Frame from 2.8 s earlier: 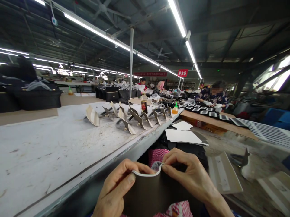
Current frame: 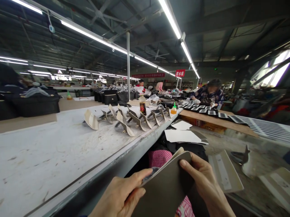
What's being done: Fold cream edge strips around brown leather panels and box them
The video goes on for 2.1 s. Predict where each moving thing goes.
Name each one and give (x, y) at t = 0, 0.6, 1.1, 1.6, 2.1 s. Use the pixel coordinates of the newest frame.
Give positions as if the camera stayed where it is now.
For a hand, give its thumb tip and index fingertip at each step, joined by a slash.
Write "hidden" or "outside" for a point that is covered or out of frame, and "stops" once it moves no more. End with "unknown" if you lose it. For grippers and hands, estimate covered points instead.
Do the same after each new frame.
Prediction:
left hand: (145, 186)/(154, 170) (143, 196)/(158, 182) (144, 184)/(160, 171) (149, 179)/(160, 169) (154, 173)/(164, 166)

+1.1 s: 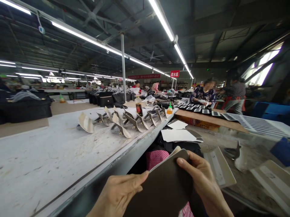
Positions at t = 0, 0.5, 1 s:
left hand: (141, 185)/(155, 171) (145, 179)/(155, 169) (150, 174)/(159, 166)

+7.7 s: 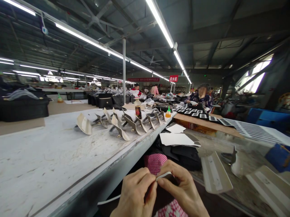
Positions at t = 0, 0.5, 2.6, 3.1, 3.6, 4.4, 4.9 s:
brown leather panel with cream backing: (159, 196) (159, 195) (214, 212) outside hidden hidden hidden
brown leather panel with white underside: (176, 139) (176, 139) (176, 139) (176, 139) (176, 139) (177, 140) (191, 127)
curved cream panel with clasp: (119, 128) (119, 128) (119, 128) (119, 128) (119, 128) (115, 126) (100, 130)
right hand: (156, 177)/(157, 183) (160, 172)/(159, 180) outside outside outside (174, 138)/(174, 136) (197, 128)/(196, 130)

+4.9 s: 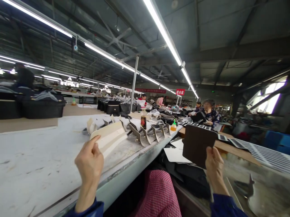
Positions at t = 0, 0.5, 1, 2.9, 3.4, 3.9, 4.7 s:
brown leather panel with white underside: (198, 146) (148, 205) (142, 199) (138, 203) (137, 202) (139, 203) (144, 205)
curved cream panel with clasp: (110, 137) (142, 177) (143, 176) hidden hidden hidden hidden
left hand: (97, 143)/(101, 137) (121, 175)/(131, 174) (126, 184)/(131, 184) (133, 179)/(128, 193) (130, 176)/(128, 189) (129, 171)/(120, 176) (132, 172)/(134, 178)
right hand: (206, 147)/(205, 149) (164, 190)/(160, 191) (163, 186)/(160, 190) unknown

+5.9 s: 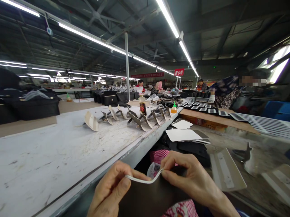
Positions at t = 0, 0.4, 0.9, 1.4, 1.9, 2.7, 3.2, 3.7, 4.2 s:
brown leather panel with white underside: (150, 196) (153, 194) (156, 193) (161, 189) (155, 179) (165, 190) (166, 189) (171, 188) (174, 190)
curved cream panel with clasp: hidden hidden hidden hidden (171, 161) (177, 155) (182, 155) (182, 156) (177, 161)
right hand: (163, 171)/(167, 179) (167, 168)/(167, 176) (165, 168)/(165, 175) (158, 165)/(156, 170) (168, 177)/(159, 167) (181, 163)/(182, 164) (184, 165)/(187, 168) (183, 166)/(186, 171) (184, 166)/(188, 172)

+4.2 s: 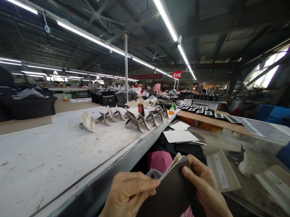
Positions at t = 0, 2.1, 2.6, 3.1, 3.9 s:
brown leather panel with white underside: (171, 191) (173, 198) (174, 202) (171, 198) (167, 196)
right hand: (181, 166)/(185, 173) (178, 177)/(188, 192) (174, 188)/(174, 189) (177, 172)/(177, 181) (178, 172)/(178, 178)

